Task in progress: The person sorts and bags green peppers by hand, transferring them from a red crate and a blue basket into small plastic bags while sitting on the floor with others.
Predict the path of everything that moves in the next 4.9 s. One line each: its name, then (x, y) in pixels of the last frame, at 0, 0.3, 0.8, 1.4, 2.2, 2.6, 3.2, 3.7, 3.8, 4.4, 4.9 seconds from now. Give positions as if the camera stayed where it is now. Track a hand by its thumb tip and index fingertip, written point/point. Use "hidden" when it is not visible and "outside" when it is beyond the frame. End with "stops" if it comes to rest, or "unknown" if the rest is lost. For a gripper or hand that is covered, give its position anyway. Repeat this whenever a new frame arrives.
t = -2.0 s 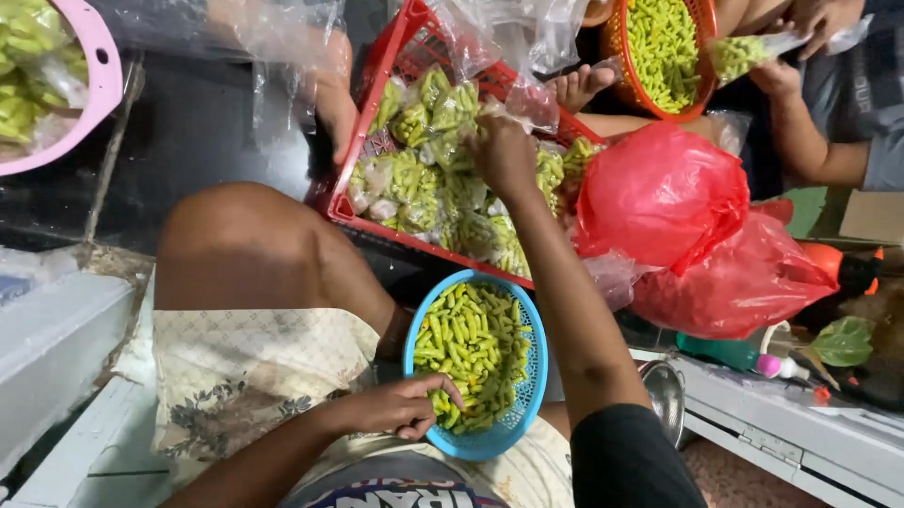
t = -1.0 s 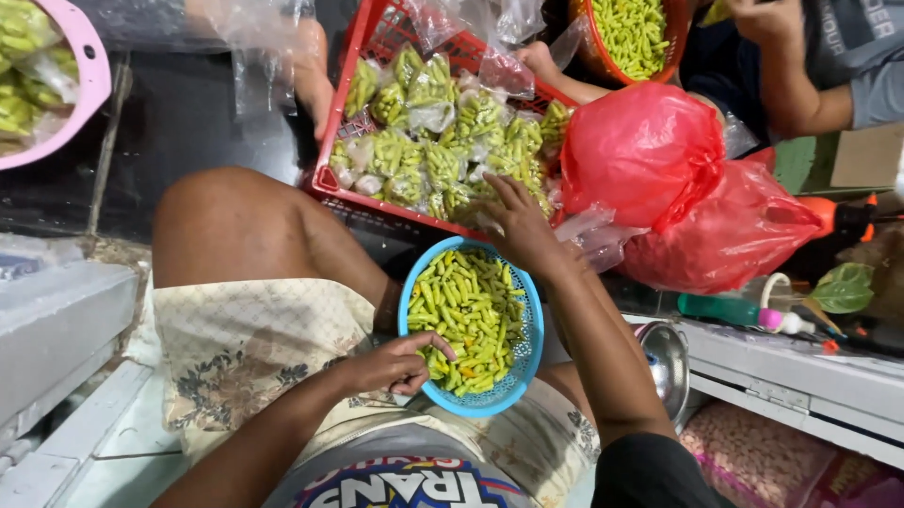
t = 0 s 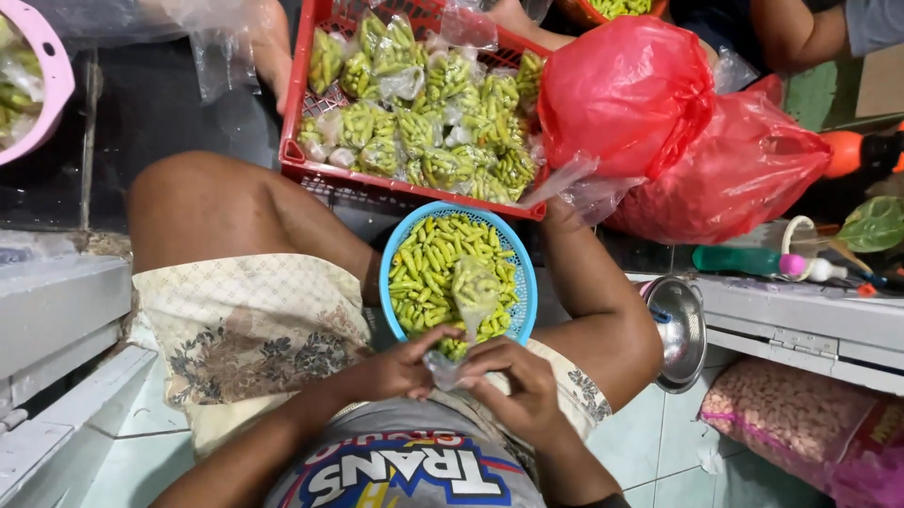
small clear pepper bag: (470, 303) (451, 306) (426, 327) (399, 344) (415, 373) (423, 378) (509, 353) (551, 360) (554, 364) (562, 368) (547, 333)
left hand: (438, 382)/(459, 326) (427, 376)/(451, 338) (430, 385)/(433, 397) (449, 425)/(447, 437) (441, 467)/(440, 479) (441, 467)/(427, 482) (452, 417)/(447, 424) (444, 330)/(450, 318) (449, 327)/(473, 308) (458, 395)/(505, 382) (449, 396)/(501, 384)
right hand: (465, 384)/(469, 374) (443, 403)/(446, 392) (482, 366)/(495, 315) (422, 388)/(411, 345) (429, 348)/(393, 332) (453, 354)/(406, 342) (534, 346)/(516, 326) (596, 397)/(607, 398) (595, 402)/(605, 399) (680, 414)/(697, 398) (721, 413)/(727, 409)

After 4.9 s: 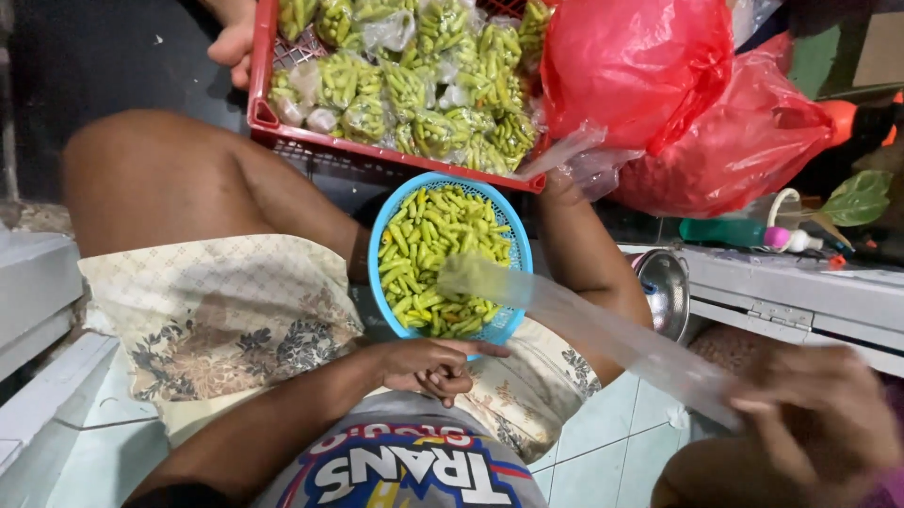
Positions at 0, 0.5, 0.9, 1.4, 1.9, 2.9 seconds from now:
small clear pepper bag: (579, 325) (584, 88) (348, 47) stops
left hand: (455, 372)/(508, 358) (453, 371)/(503, 356) (462, 368)/(505, 362) (461, 368)/(504, 372) (447, 366)/(495, 366) (470, 353)/(496, 370)
right hand: (744, 396)/(753, 393) (782, 180)/(798, 172) (516, 140)/(529, 93) (518, 257)/(511, 251) (521, 261)/(490, 261) (502, 286)/(486, 280)

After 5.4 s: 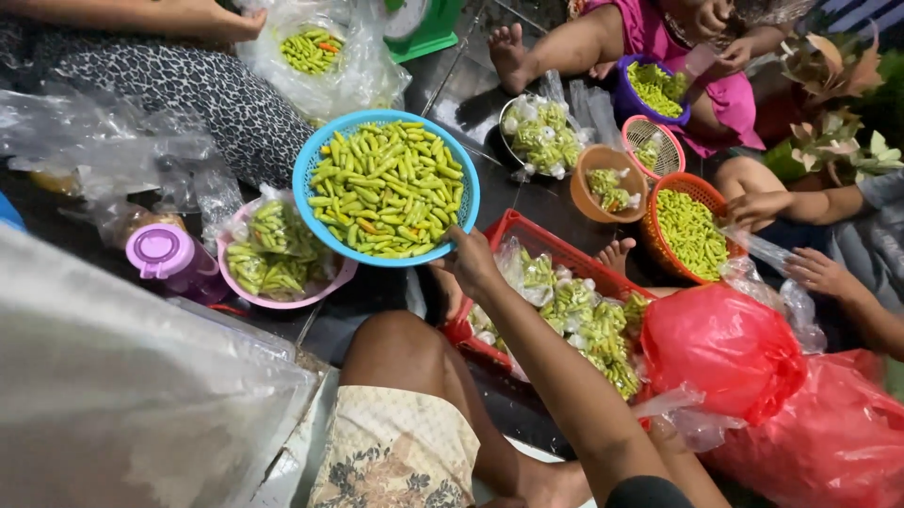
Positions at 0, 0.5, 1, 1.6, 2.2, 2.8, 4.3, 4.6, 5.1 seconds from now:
blue plastic basket: (386, 188) (378, 190) (346, 129) hidden hidden hidden (575, 507) (566, 499) (563, 486)
small clear pepper bag: (514, 275) (514, 275) (514, 275) (514, 275) (528, 314) (568, 190) (548, 223) stops
right hand: (446, 237)/(448, 228) (437, 237)/(439, 225) (432, 208)/(434, 183) (574, 396)/(567, 379) (540, 380)/(536, 360) (560, 249)/(572, 221) (624, 473)/(615, 450) (615, 468)/(607, 445) (526, 358)/(519, 333)

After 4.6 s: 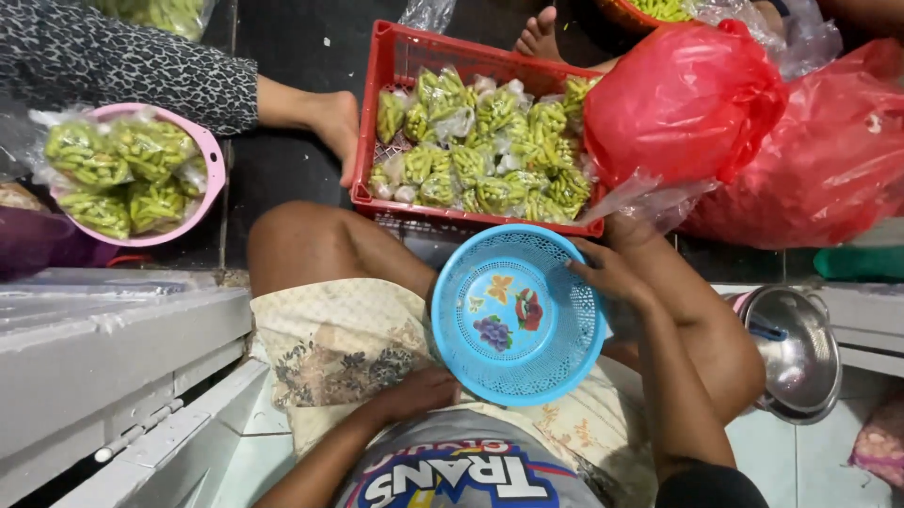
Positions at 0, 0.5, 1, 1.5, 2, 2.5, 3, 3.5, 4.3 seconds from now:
small clear pepper bag: (428, 167) (417, 174) (404, 160) (478, 324) (495, 323) (522, 345) (477, 335) (515, 335) (557, 313)
left hand: (453, 391)/(455, 396) (420, 403)/(419, 419) (409, 376)/(425, 384) (464, 374)/(478, 343) (477, 364)/(481, 334) (485, 391)/(491, 346) (486, 380)/(494, 400) (503, 372)/(501, 393) (492, 351)/(491, 357)
right hand: (567, 267)/(560, 246) (436, 195)/(418, 168) (438, 161)/(432, 156) (499, 338)/(495, 326) (514, 369)/(513, 358) (551, 383)/(553, 372) (507, 321)/(491, 305) (544, 317)/(514, 312) (602, 308)/(595, 304)

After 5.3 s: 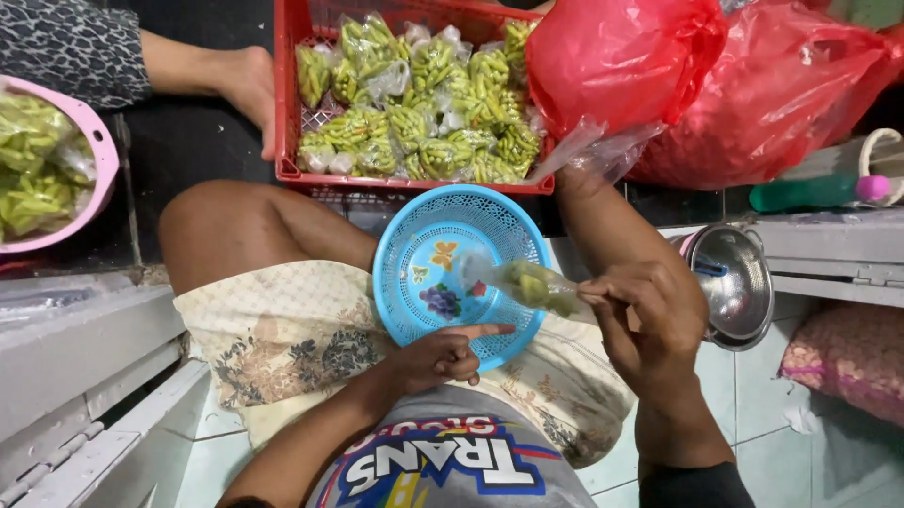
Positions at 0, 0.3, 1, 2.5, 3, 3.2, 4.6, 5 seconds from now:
small clear pepper bag: (530, 285) (534, 276) (572, 174) outside outside outside hidden hidden
small clear pepper bag: hidden hidden (426, 160) (426, 152) (484, 224) (484, 298) (377, 215) (290, 132)
left hand: (464, 357)/(507, 327) (472, 367)/(521, 354) (470, 370)/(510, 364) (472, 360)/(506, 356) (465, 345)/(499, 333) (465, 345)/(491, 330) (447, 307)/(408, 240) (434, 298)/(407, 231)
right hand: (590, 285)/(602, 292) (635, 298)/(650, 296) (715, 225)/(713, 208) (403, 154)/(401, 109) (484, 228)/(477, 195) (491, 308)/(486, 270) (437, 145)/(436, 140) (389, 95)/(373, 65)

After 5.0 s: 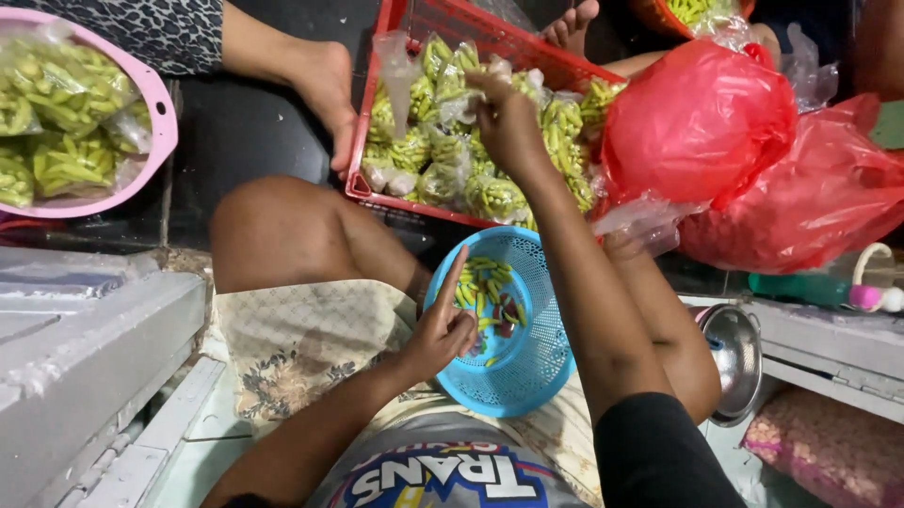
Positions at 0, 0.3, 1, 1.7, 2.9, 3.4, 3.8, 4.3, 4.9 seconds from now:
small clear pepper bag: (494, 195) (485, 190) (462, 173) (412, 138) (439, 120) stops
small clear pepper bag: hidden hidden hidden (478, 185) (509, 163) (532, 193) stops
small clear pepper bag: hidden hidden hidden hidden (559, 197) (551, 188) (522, 170) (511, 161) (465, 160)
left hand: (473, 320)/(460, 249) (464, 299)/(440, 230) (472, 206)/(480, 166) (404, 151)/(406, 135) (454, 174)/(463, 155) (447, 158)/(409, 95) (515, 190)/(525, 163) (496, 178)/(497, 160) (454, 176)/(446, 140)
right hand: (469, 113)/(464, 81) (484, 166)/(475, 155) (497, 149)/(488, 124) (460, 180)/(466, 171) (544, 114)/(562, 58) (545, 173)/(543, 154) (531, 174)/(538, 157) (595, 147)/(598, 133) (527, 102)/(526, 89)

